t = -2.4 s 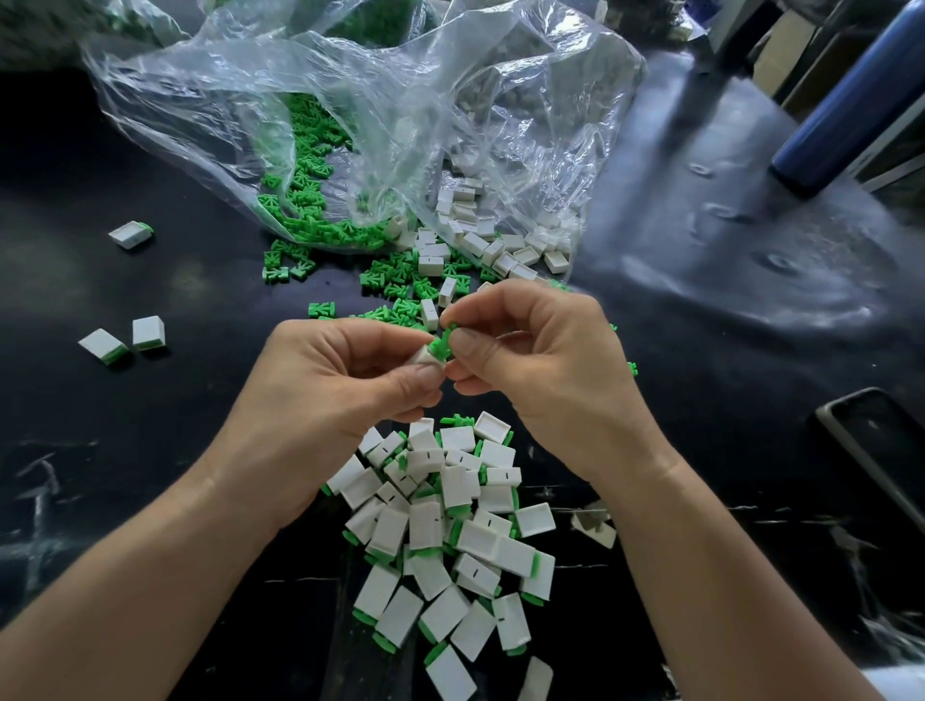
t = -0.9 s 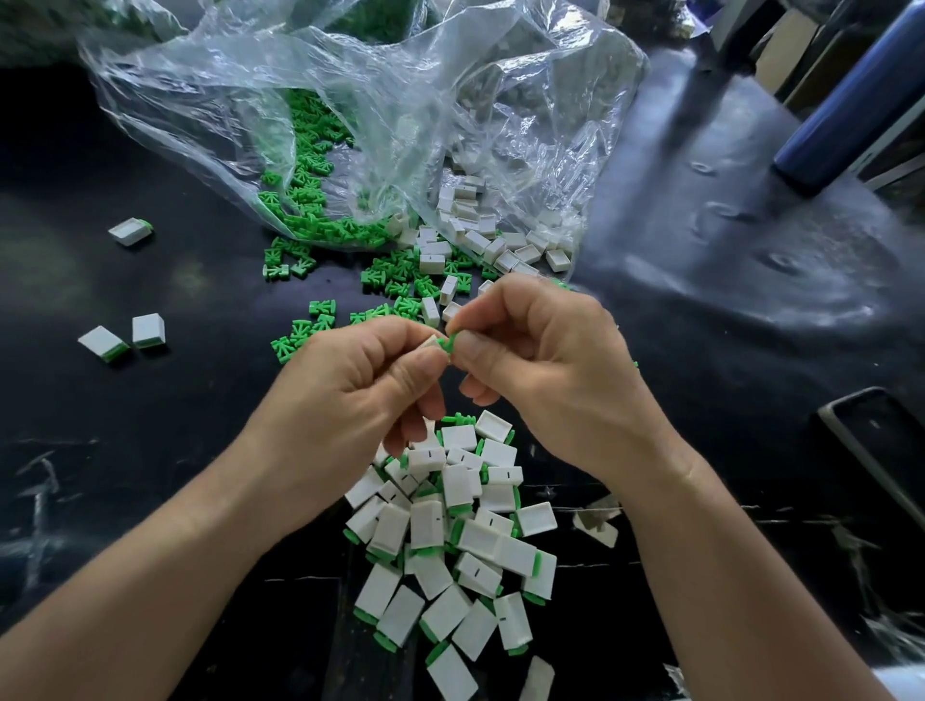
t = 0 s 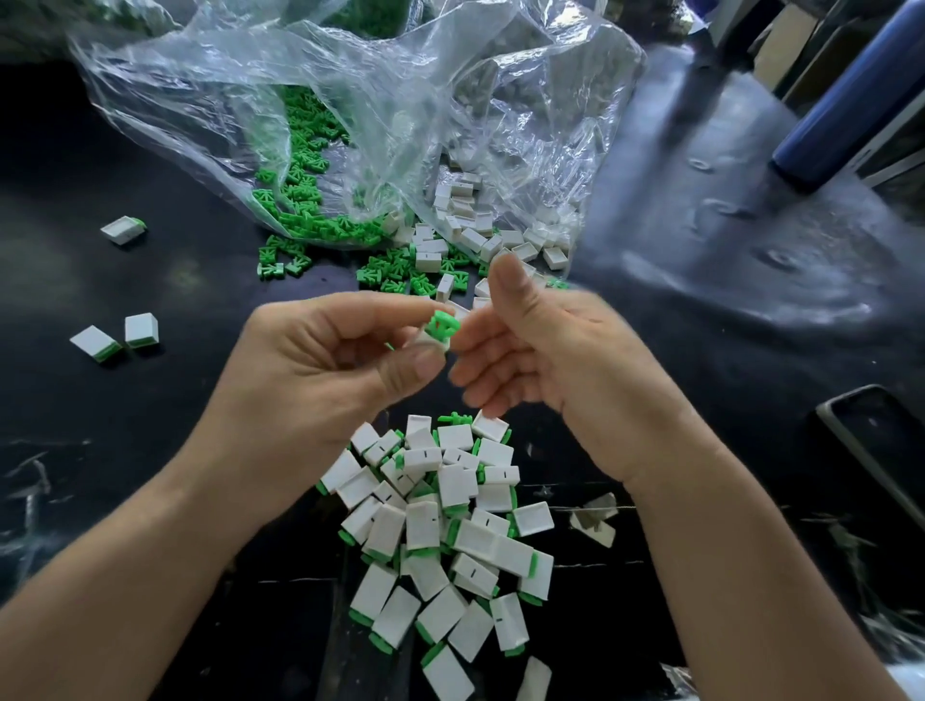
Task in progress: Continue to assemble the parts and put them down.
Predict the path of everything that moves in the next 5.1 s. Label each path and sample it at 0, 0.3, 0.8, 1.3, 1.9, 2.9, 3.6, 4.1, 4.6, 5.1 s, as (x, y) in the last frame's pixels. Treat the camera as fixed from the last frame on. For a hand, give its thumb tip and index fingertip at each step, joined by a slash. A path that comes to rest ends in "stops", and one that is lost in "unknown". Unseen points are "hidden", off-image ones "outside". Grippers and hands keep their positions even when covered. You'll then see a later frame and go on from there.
white plastic housing: (428, 341) (424, 355) (428, 358) (433, 360) (429, 374) (420, 371) (419, 371) (444, 357) (434, 390) (408, 543)
green plastic clip: (442, 327) (444, 351) (442, 345) (439, 340) hidden hidden hidden (451, 334) (424, 449) (397, 568)
left hand: (444, 372)/(463, 315) (449, 370)/(455, 323) (442, 355)/(473, 337) (437, 360)/(468, 344) (432, 365)/(480, 362) (427, 368)/(461, 356) (432, 369)/(467, 364) (451, 357)/(476, 355) (379, 313)/(406, 313) (356, 276)/(399, 358)
right hand: (497, 277)/(450, 359) (447, 306)/(411, 419) (434, 297)/(352, 398) (424, 289)/(380, 410) (416, 319)/(387, 415) (409, 312)/(362, 371) (409, 316)/(358, 360) (443, 277)/(419, 381) (392, 408)/(407, 389) (524, 304)/(518, 293)

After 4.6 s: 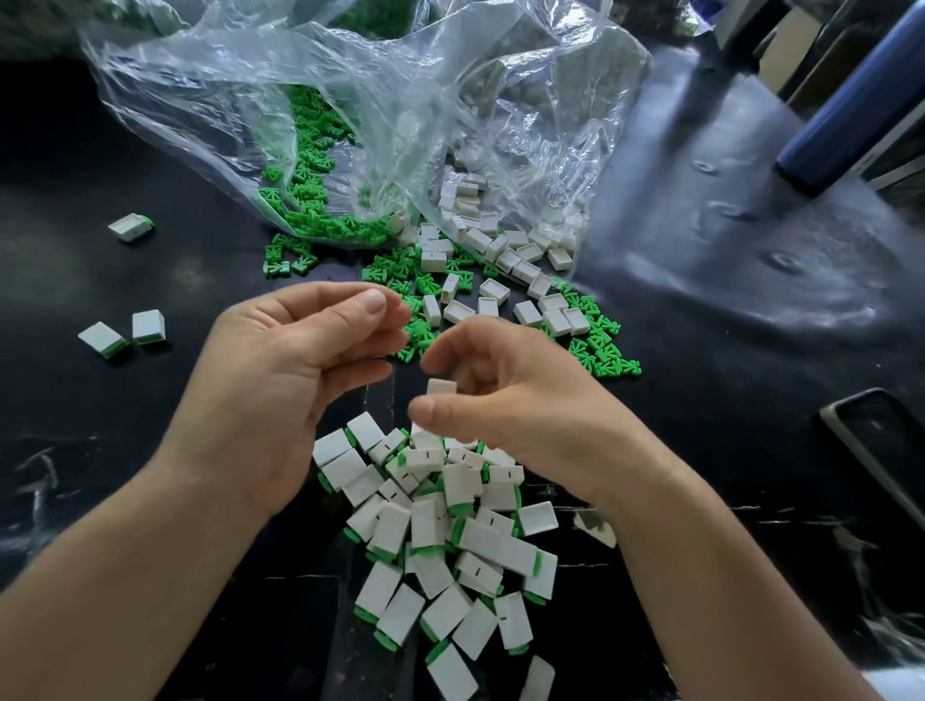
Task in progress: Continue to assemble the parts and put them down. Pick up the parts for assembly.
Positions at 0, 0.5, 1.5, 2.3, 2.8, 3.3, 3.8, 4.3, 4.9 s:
white plastic housing: (441, 389) (415, 540) stops
green plastic clip: (432, 448) (404, 565) stops
white plastic housing: (528, 314) (528, 314) (428, 352) (416, 339) (423, 346) (425, 347) (426, 349) (435, 374) (429, 360)
green plastic clip: hidden hidden hidden hidden (476, 322) (454, 330) (448, 340) (450, 367) (444, 355)
left hand: (387, 312)/(414, 313) (365, 275)/(407, 357) (469, 373)/(466, 329) (431, 347)/(439, 327) (439, 365)/(447, 342) (445, 361)/(451, 319) (448, 362)/(453, 322) (448, 382)/(458, 370) (451, 374)/(463, 367)
right hand: (398, 407)/(414, 388) (529, 305)/(523, 294) (427, 317)/(412, 368) (437, 352)/(439, 326) (478, 299)/(467, 312) (448, 324)/(431, 318) (442, 339)/(437, 331) (455, 361)/(435, 359) (447, 355)/(434, 350)

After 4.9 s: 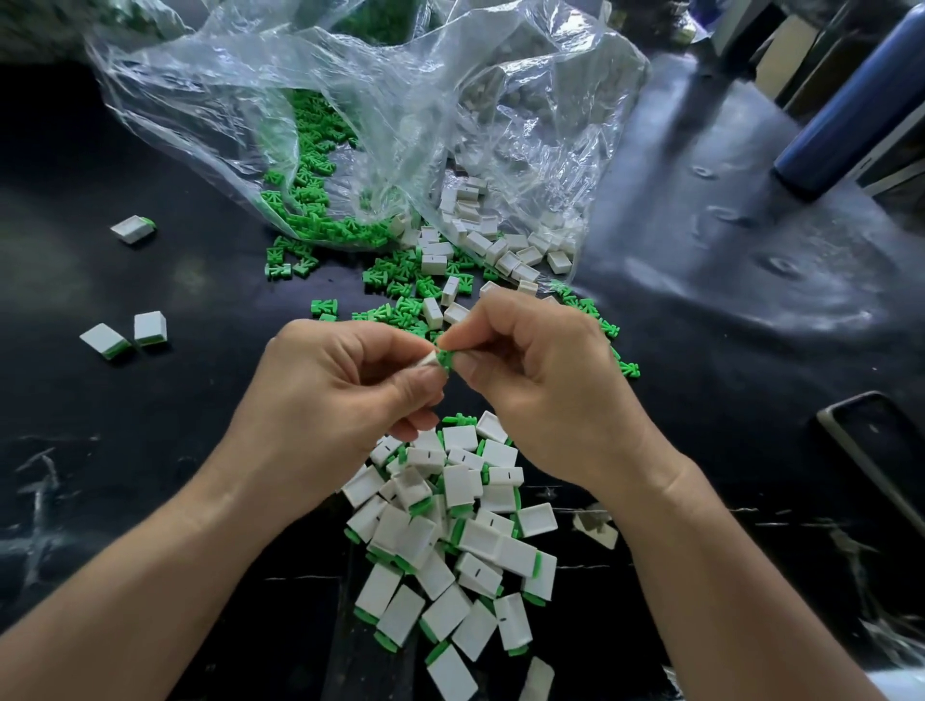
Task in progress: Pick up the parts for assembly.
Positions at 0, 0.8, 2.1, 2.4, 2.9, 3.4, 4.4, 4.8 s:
green plastic clip: (444, 357) (456, 334) (439, 351) (446, 343) (437, 352) hidden hidden (449, 332)
left hand: (452, 376)/(463, 369) (450, 364)/(458, 335) (470, 373)/(463, 350) (464, 381)/(470, 353) unknown
right hand: (447, 357)/(434, 352) (481, 283)/(449, 334) (410, 304)/(380, 410) (417, 286)/(470, 404) (409, 308)/(443, 415) (409, 303)/(389, 380) (431, 297)/(428, 398) (439, 289)/(369, 365)

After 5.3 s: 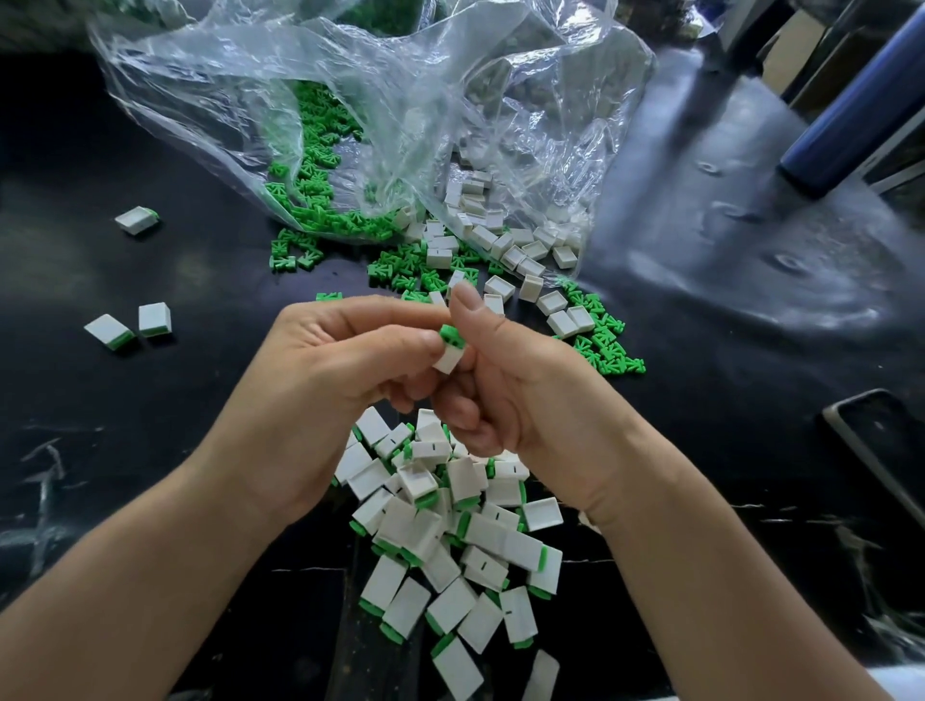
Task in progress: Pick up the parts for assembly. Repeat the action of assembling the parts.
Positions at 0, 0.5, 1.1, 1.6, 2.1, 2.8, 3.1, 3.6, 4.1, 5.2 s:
white plastic housing: (449, 357) (437, 368) (433, 369) (436, 365) (442, 350) (418, 465) stops
green plastic clip: (452, 335) hidden hidden hidden (431, 349) (398, 481) stops
white plastic housing: (564, 324) (564, 324) (564, 324) (564, 324) (564, 324) (564, 324) (564, 324) (537, 320) (511, 317) (431, 347)
left hand: (443, 343)/(493, 328) (451, 379)/(487, 353) (439, 360)/(480, 364) (426, 358)/(469, 364) (412, 338)/(453, 308) (381, 323)/(415, 294) (384, 325)/(419, 298) (384, 326)/(418, 301) (407, 336)/(436, 311) (443, 355)/(455, 320)
right hand: (444, 297)/(408, 410) (417, 314)/(377, 386) (418, 307)/(354, 348) (421, 291)/(393, 396) (422, 323)/(439, 351) (441, 341)/(464, 370) (554, 302)/(559, 294) (556, 314)/(553, 300) (502, 308)/(510, 281) (546, 340)/(541, 326)

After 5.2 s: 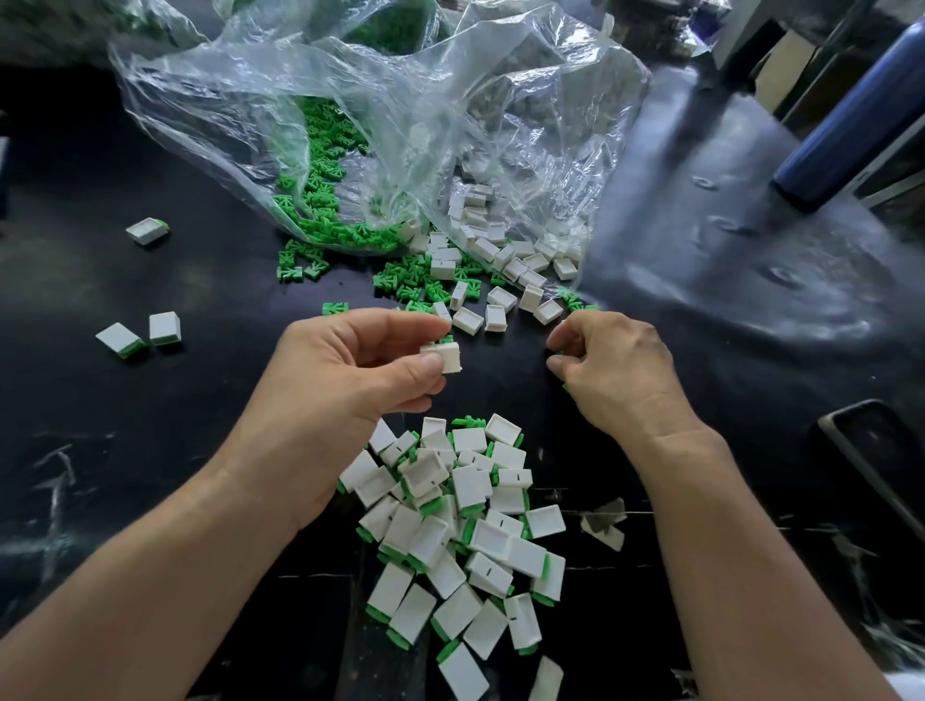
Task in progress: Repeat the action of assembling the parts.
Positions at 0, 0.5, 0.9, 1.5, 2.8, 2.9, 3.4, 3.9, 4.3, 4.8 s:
white plastic housing: (442, 357) (451, 355) (449, 356) (447, 353) (446, 359) (447, 359) (446, 361) (464, 353) (457, 356) (443, 354)
green plastic clip: hidden hidden hidden (487, 326) (464, 349) (465, 351) (460, 353) (466, 348) (455, 356) (462, 352)
left hand: (450, 364)/(462, 330) (452, 379)/(465, 344) (454, 372)/(472, 350) (451, 370)/(466, 350) (463, 388)/(460, 367) (465, 388)/(462, 367) (463, 379)/(459, 366) (471, 373)/(467, 358) (470, 377)/(488, 365) (472, 371)/(481, 377)
right hand: (548, 350)/(543, 336) (550, 344)/(543, 328) (512, 318)/(514, 315) (467, 343)/(461, 306) (456, 338)/(450, 324) (456, 338)/(451, 325) (449, 342)/(444, 331) (451, 342)/(461, 332) (447, 349)/(452, 340) (453, 340)/(453, 344)

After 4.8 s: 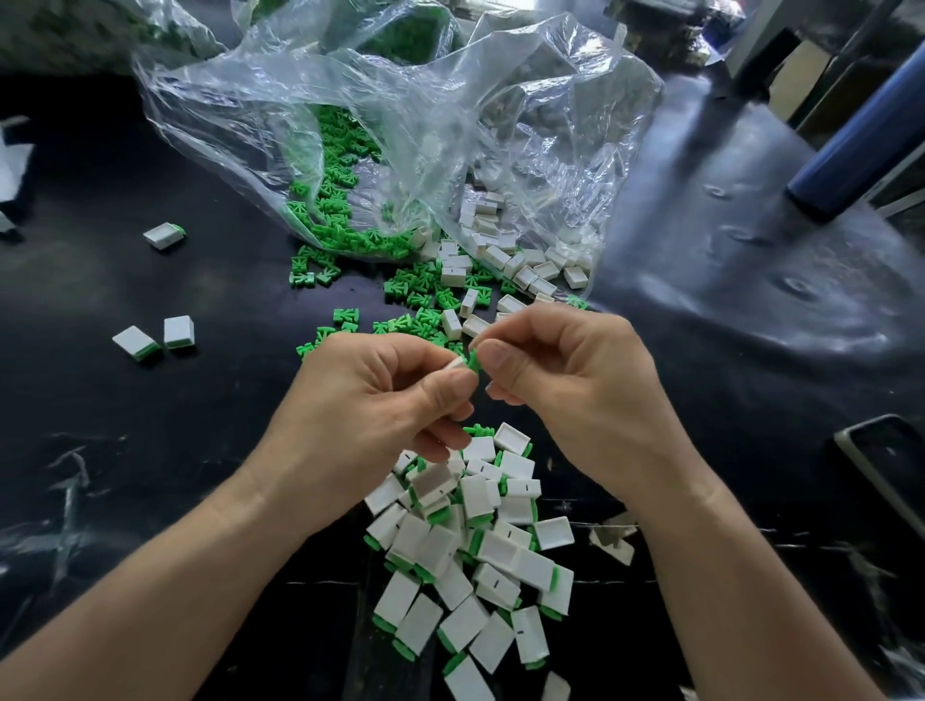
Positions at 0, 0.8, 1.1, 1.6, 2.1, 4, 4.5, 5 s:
left hand: (482, 381)/(491, 387) (488, 364)/(498, 352) (502, 371)/(493, 343) (494, 366)/(481, 326) (507, 409)/(504, 360) (496, 398)/(511, 378) unknown
right hand: (463, 348)/(464, 353) (457, 348)/(476, 368) (468, 321)/(488, 361) (471, 300)/(431, 399) (478, 327)/(427, 422) (456, 329)/(401, 415) (446, 327)/(477, 410) (461, 323)/(415, 387)

